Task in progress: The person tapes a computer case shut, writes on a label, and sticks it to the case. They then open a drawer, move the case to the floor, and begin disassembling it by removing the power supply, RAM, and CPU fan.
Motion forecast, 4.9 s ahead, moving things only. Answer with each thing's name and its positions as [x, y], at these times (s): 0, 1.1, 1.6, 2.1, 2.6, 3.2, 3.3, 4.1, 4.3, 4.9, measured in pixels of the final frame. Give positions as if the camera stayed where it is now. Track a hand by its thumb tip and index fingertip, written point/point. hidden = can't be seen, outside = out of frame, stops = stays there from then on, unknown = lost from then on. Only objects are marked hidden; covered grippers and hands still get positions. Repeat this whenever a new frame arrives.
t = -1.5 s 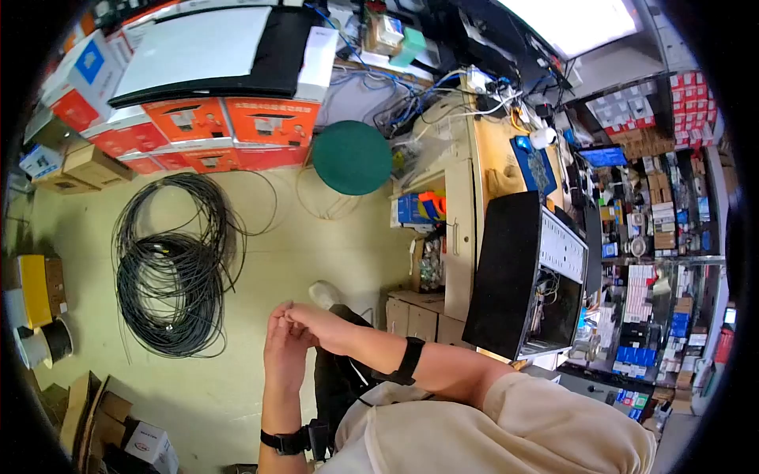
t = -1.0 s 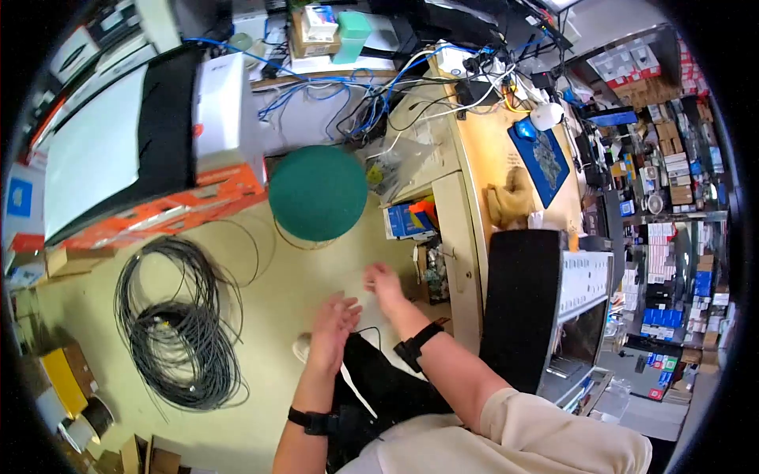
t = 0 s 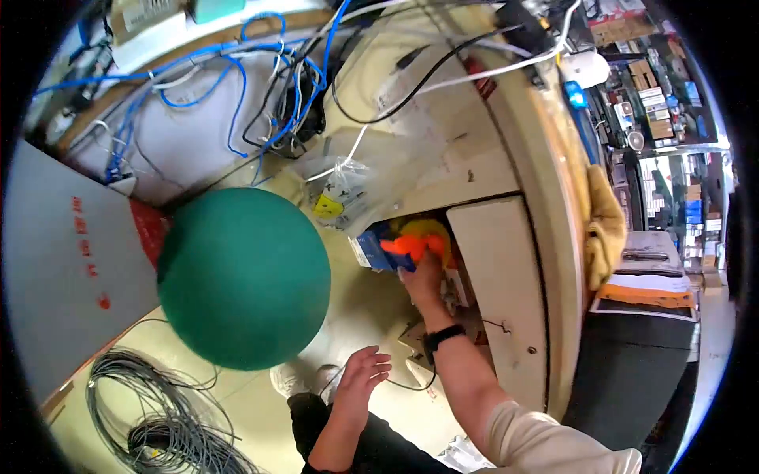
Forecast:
orange and blue tape dispenser: [417, 246] hidden hidden hidden [710, 347] [686, 368] [687, 367] [654, 384] [660, 383] [687, 417]

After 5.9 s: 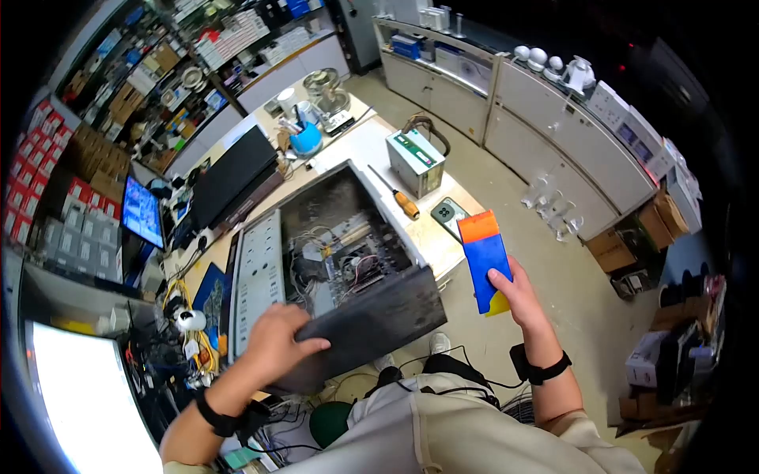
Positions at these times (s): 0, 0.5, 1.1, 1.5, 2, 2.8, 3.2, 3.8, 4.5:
orange and blue tape dispenser: [486, 261] [459, 194] [395, 152] [405, 209] [311, 330] [246, 356] [259, 365] [270, 346] [340, 301]
black computer case: [332, 278] [307, 245] [288, 218] [291, 210] [280, 209] stops
left hand: [324, 346]/[304, 329] [243, 213]/[231, 197] [243, 202]/[224, 173] [233, 204]/[226, 179] [249, 337]/[257, 322] [196, 323]/[201, 321] [203, 305]/[208, 305] [210, 278]/[196, 271] [225, 301]/[211, 291]
right hand: [490, 271]/[486, 260] [460, 212]/[462, 192] [395, 168]/[403, 156] [416, 237]/[417, 190] [341, 372]/[324, 314] [257, 389]/[253, 348] [264, 393]/[267, 357] [275, 377]/[281, 351] [351, 341]/[351, 314]

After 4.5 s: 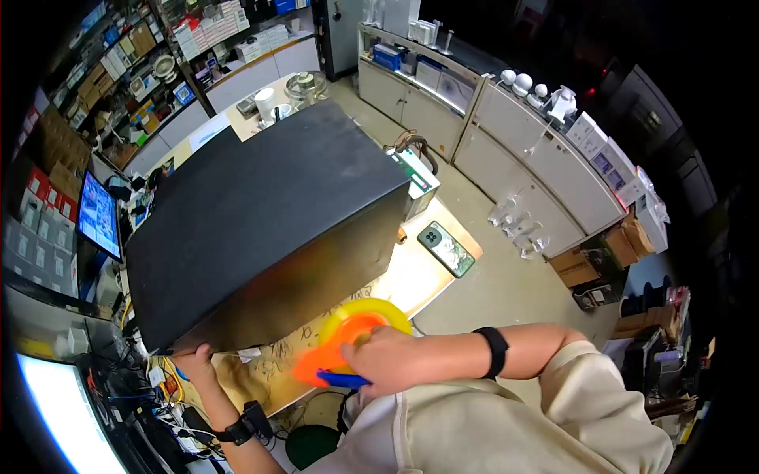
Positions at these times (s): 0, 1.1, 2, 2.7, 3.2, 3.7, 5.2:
orange and blue tape dispenser: [350, 344] [436, 245] [412, 203] [405, 194] [393, 183] [438, 226] [360, 308]
left hand: [206, 340]/[184, 326] [390, 246]/[398, 203] [394, 231]/[401, 207] [398, 215]/[399, 200] [403, 222]/[403, 207] [385, 225]/[378, 198] [301, 379]/[302, 368]
right hand: [366, 386]/[363, 357] [484, 264]/[480, 242] [441, 219]/[445, 198] [426, 214]/[425, 191] [415, 195]/[417, 174] [474, 223]/[477, 212] [352, 344]/[358, 317]

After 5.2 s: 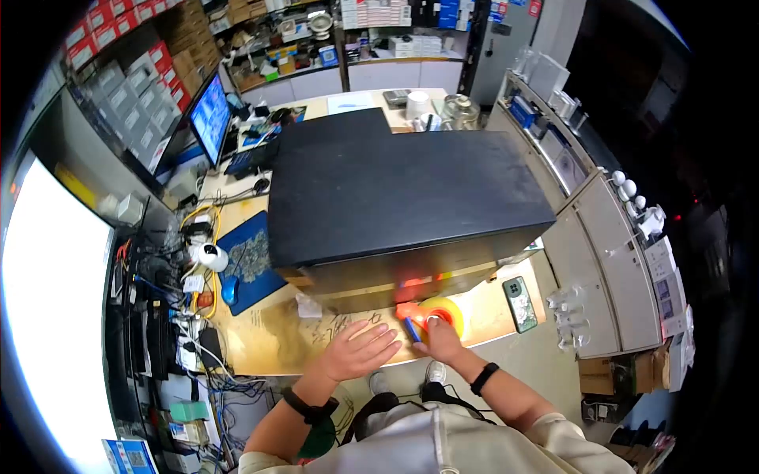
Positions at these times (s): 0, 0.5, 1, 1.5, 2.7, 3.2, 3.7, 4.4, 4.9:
brown cloth: [285, 332] [296, 317] [250, 336] [243, 327] [327, 327] [327, 327] [327, 327] hidden hidden
left hand: [383, 353]/[396, 343] [314, 322]/[305, 296] [235, 332]/[238, 320] [231, 332]/[226, 318] [582, 289]/[579, 293] [507, 356]/[502, 348] [576, 264]/[573, 259] [584, 178]/[579, 173] [532, 144]/[532, 143]
right hand: [416, 345]/[432, 325] [427, 344]/[436, 322] [413, 363]/[415, 342] [454, 350]/[453, 330] [614, 279]/[615, 282] [583, 294]/[584, 297] [584, 244]/[585, 245] [581, 178]/[580, 180] [512, 115]/[510, 119]

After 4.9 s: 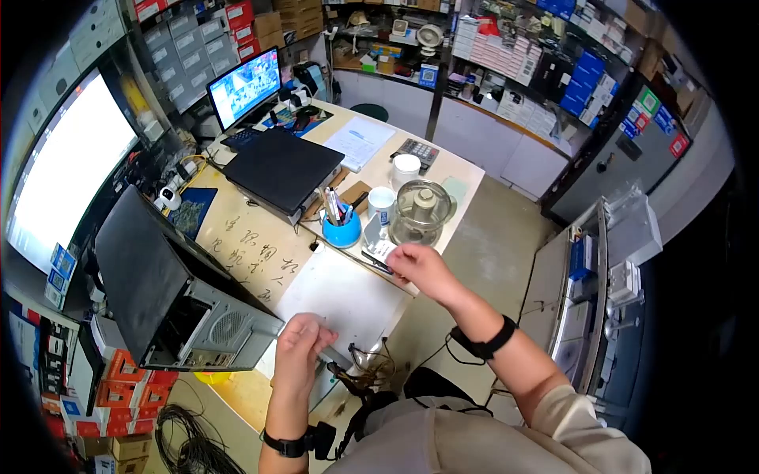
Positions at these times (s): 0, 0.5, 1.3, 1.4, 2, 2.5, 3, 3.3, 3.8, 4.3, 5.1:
left hand: [313, 323]/[322, 322] [292, 353]/[299, 352] [308, 345]/[315, 344] [307, 345]/[313, 344] [324, 307]/[321, 306] [351, 292]/[350, 292] [358, 277]/[356, 274] [366, 303]/[361, 302] [341, 421]/[350, 421] outside outside
right hand: [389, 261]/[388, 265] [329, 191]/[336, 182] [330, 185]/[333, 183] [329, 181]/[332, 180] [337, 152]/[335, 153] [340, 176]/[343, 174] [343, 202]/[339, 197] [350, 215]/[343, 207] [365, 361]/[361, 356] outside [154, 464]/[153, 460]

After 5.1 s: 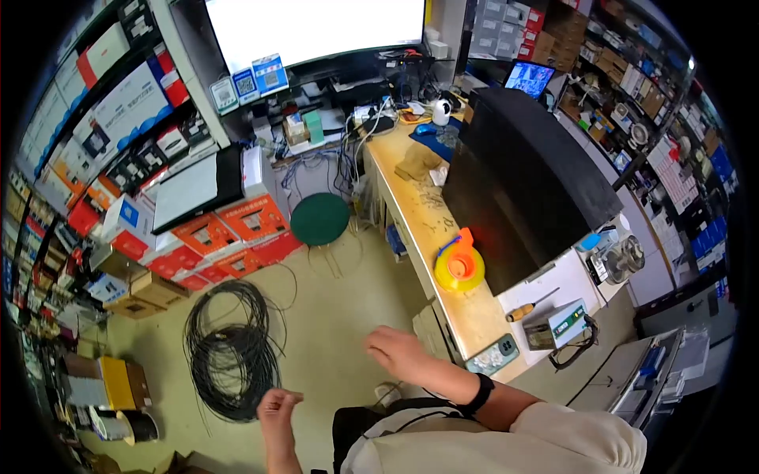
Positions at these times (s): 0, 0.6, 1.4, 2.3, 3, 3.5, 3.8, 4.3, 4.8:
cream desk drawer: [409, 243] [409, 243] [409, 243] [383, 241] [382, 240] [390, 235] [397, 240] stops
left hand: [291, 393]/[294, 397] [282, 224]/[285, 241] [380, 228]/[379, 230] [376, 240]/[377, 242] [366, 233]/[367, 233] [387, 226]/[386, 231] [383, 228]/[383, 231] [387, 233]/[377, 236] [483, 403]/[470, 406]
right hand: [371, 351]/[370, 345] [368, 254]/[375, 262] [395, 217]/[397, 220] [360, 247]/[374, 241] [373, 255]/[374, 259] [400, 251]/[395, 251] [399, 250]/[395, 251] [393, 309]/[387, 310] [455, 463]/[451, 460]

